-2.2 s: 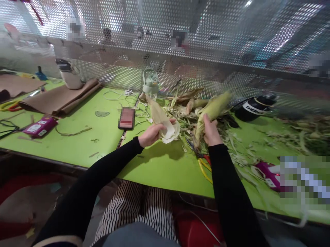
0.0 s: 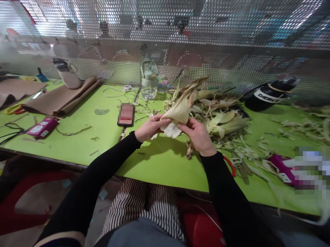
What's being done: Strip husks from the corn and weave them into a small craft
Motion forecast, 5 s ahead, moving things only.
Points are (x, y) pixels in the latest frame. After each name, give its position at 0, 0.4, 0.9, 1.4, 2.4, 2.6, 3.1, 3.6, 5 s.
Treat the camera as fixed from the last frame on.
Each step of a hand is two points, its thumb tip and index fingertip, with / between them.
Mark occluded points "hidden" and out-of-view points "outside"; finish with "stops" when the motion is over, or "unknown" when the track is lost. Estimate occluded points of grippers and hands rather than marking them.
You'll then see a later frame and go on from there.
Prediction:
pale corn husk leaf bunch: (177, 115) (173, 121) (175, 121) (176, 120) (174, 122) (145, 92) (177, 123) (178, 120) (163, 116)
left hand: (172, 121)/(171, 120) (174, 125)/(171, 123) (171, 127)/(165, 128) (170, 128)/(165, 129) (175, 120)/(175, 124) (144, 92)/(156, 96) (176, 125)/(175, 127) (177, 127)/(177, 127) (164, 105)/(166, 106)
right hand: (176, 124)/(177, 121) (174, 124)/(175, 124) (173, 127)/(175, 128) (173, 127)/(175, 128) (175, 124)/(179, 126) (185, 118)/(190, 122) (174, 123)/(175, 125) (176, 122)/(180, 126) (167, 132)/(167, 129)

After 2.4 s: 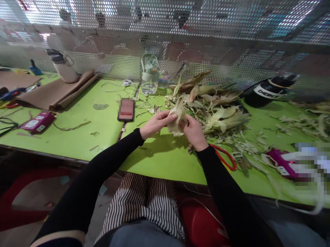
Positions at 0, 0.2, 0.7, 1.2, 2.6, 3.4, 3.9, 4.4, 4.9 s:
pale corn husk leaf bunch: (177, 117) (148, 85) (180, 118) (181, 115) (165, 110) (171, 110) (166, 115) (174, 115) (172, 114)
left hand: (178, 114)/(178, 119) (147, 84)/(160, 89) (179, 120)/(178, 122) (180, 122)/(179, 122) (167, 98)/(168, 100) (164, 99)/(159, 97) (160, 100)/(160, 101) (171, 120)/(168, 122) (172, 118)/(170, 121)
right hand: (178, 119)/(181, 121) (188, 113)/(192, 117) (177, 118)/(177, 120) (180, 116)/(182, 121) (169, 127)/(169, 124) (173, 124)/(175, 122) (170, 125)/(171, 123) (176, 118)/(178, 118) (174, 119)/(176, 120)

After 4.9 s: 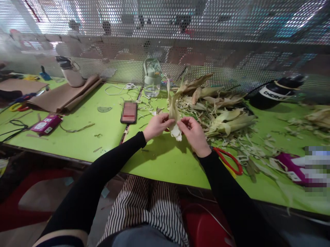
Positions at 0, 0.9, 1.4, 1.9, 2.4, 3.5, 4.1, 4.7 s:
pale corn husk leaf bunch: (174, 117) (176, 120) (176, 122) (177, 121) (178, 120) (167, 106) (179, 115) (180, 115)
left hand: (174, 121)/(172, 123) (173, 125)/(170, 126) (173, 127)/(166, 127) (173, 126)/(167, 126) (172, 124)/(167, 125) (172, 112)/(167, 114) (174, 125)/(173, 122) (171, 120)/(174, 120)
right hand: (176, 122)/(178, 123) (174, 124)/(177, 127) (174, 127)/(179, 130) (174, 126)/(179, 129) (174, 123)/(177, 126) (199, 111)/(190, 117) (175, 119)/(176, 122) (181, 116)/(185, 118)

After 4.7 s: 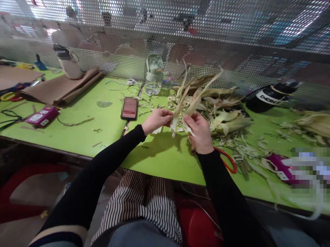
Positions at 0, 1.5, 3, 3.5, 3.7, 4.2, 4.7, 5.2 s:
pale corn husk leaf bunch: (181, 113) (177, 115) (169, 124) (165, 145) (165, 145) (169, 135) (172, 134) (174, 134)
left hand: (172, 118)/(175, 118) (177, 116)/(173, 120) (163, 99)/(163, 107) (187, 120)/(179, 129) (186, 121)/(180, 130) (171, 109)/(175, 115) (171, 107)/(178, 112) (171, 113)/(180, 113)
right hand: (183, 115)/(185, 117) (173, 121)/(176, 121) (169, 126)/(167, 127) (184, 116)/(177, 120) (183, 116)/(178, 120) (168, 125)/(172, 127) (169, 126)/(172, 126) (171, 124)/(174, 125)

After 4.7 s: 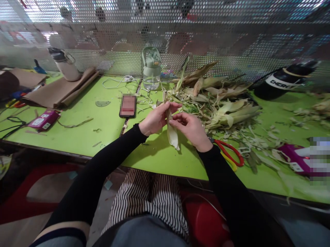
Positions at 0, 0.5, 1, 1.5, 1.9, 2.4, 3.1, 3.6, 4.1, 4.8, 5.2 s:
left hand: (169, 102)/(177, 106) (170, 108)/(180, 107) (171, 109)/(181, 106) (172, 109)/(182, 108) (173, 106)/(183, 107) (170, 103)/(177, 104) (176, 111)/(180, 115) (172, 107)/(180, 109) (178, 112)/(183, 111) (172, 108)/(172, 115) (171, 108)/(170, 115)
right hand: (169, 121)/(172, 121) (171, 119)/(174, 120) (174, 118)/(176, 120) (172, 119)/(174, 118) (177, 116)/(176, 115) (176, 119)/(176, 117) (175, 119)/(175, 117) (172, 121)/(173, 119) (172, 123)/(172, 123) (169, 124)/(172, 125) (177, 114)/(176, 119)

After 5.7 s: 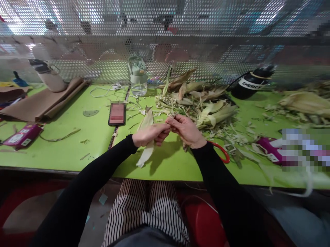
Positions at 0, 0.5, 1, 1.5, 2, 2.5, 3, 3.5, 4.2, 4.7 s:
ear of corn with green husks: (213, 115) (213, 115) (213, 115) (213, 115) (213, 115) (213, 115) (210, 108) (212, 114) stops
pale corn husk leaf bunch: (149, 148) (150, 143) (149, 143) (146, 145) (140, 132) (125, 121) (129, 129) (125, 135) (118, 131) (120, 131)
short pale corn husk piece: (146, 120) (146, 120) (146, 120) (146, 120) (146, 120) (146, 120) (146, 120) (146, 120) (146, 120) (162, 122)
left hand: (172, 126)/(162, 131) (167, 118)/(168, 126) (167, 117)/(167, 126) (169, 121)/(167, 129) (151, 101)/(148, 110) (126, 85)/(125, 93) (135, 95)/(133, 105) (136, 101)/(136, 108) (132, 95)/(129, 105) (133, 100)/(130, 108)
right hand: (167, 118)/(168, 122) (174, 111)/(180, 107) (186, 104)/(187, 107) (171, 110)/(173, 115) (212, 83)/(209, 88) (219, 139)/(224, 144) (184, 109)/(186, 113) (136, 99)/(136, 102) (151, 118)/(147, 111) (171, 106)/(176, 102)

